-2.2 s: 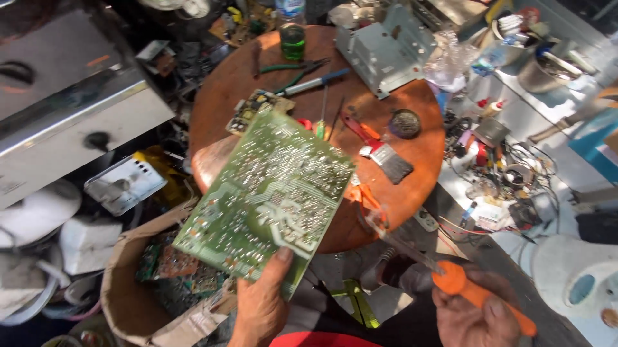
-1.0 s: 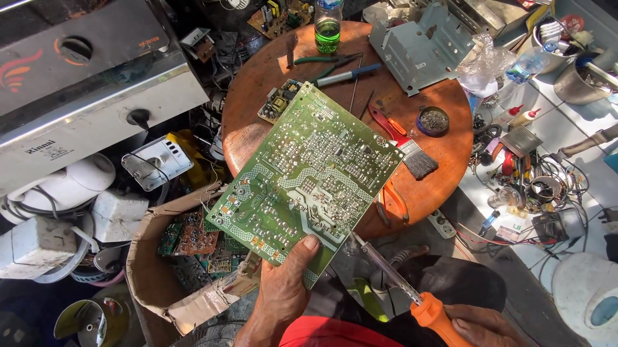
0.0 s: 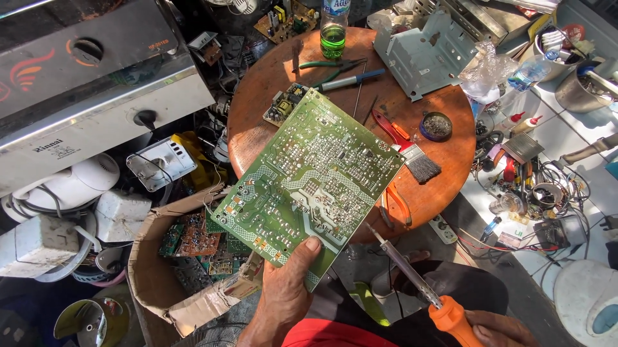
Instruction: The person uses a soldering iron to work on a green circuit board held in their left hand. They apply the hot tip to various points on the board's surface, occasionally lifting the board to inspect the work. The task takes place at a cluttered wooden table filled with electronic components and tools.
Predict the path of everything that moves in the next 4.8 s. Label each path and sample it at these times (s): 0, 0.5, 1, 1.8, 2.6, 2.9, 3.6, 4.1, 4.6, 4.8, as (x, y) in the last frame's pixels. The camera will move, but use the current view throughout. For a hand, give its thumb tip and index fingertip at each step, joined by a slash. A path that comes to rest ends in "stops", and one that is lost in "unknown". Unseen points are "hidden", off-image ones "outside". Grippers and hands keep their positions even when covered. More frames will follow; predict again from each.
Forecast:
orange-handled soldering iron: (436, 302) (415, 301) (403, 300) (397, 299) (397, 299) (397, 299) (395, 300) stops
left hand: (315, 242)/(317, 231) (315, 244)/(319, 234) (316, 244)/(318, 239) (323, 251)/(316, 235) (314, 280)/(326, 254) (325, 276)/(330, 253) (330, 258)/(324, 247) (330, 254)/(322, 244) (331, 256)/(315, 239) (332, 256)/(317, 241)
right hand: (478, 340)/(470, 318) (461, 335)/(444, 310) (447, 336)/(432, 311) (440, 338)/(425, 309) unknown

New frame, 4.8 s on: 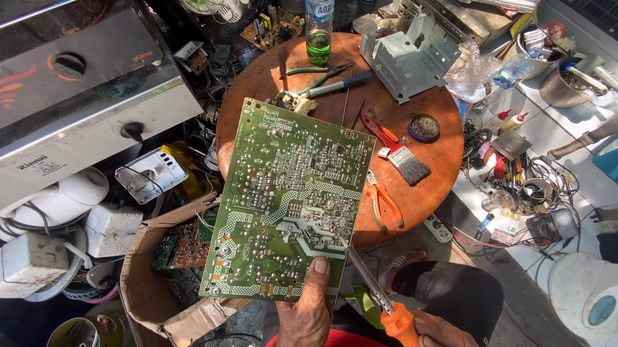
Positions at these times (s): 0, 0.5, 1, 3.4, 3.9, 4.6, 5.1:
orange-handled soldering iron: (388, 307) (381, 306) (374, 301) hidden hidden (383, 305) (380, 301)
left hand: (323, 263)/(309, 248) (319, 263)/(300, 247) (324, 266)/(310, 252) (317, 259)/(304, 241) (318, 259)/(313, 242) (320, 287)/(315, 258) (336, 260)/(311, 231)

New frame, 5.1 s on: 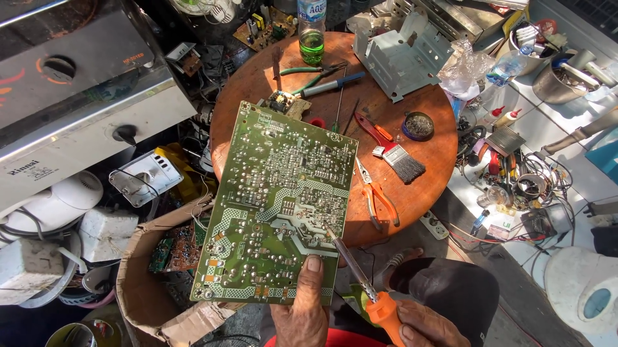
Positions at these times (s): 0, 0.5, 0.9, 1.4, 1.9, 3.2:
large green circuit board: (276, 203) (276, 202) (269, 201) (287, 201) (301, 198) (316, 200)
orange-handled soldering iron: (376, 299) (377, 299) (384, 309) (386, 304) (405, 299) (431, 299)
left hand: (329, 259)/(304, 231) (319, 284)/(306, 253) (307, 257)/(301, 243) (277, 312)/(303, 254) (305, 257)/(300, 241) (311, 258)/(326, 268)
right hand: (413, 338)/(408, 311) (410, 333)/(408, 308) (418, 338)/(410, 311) (427, 338)/(413, 309) (455, 318)/(433, 300) (469, 320)/(455, 299)

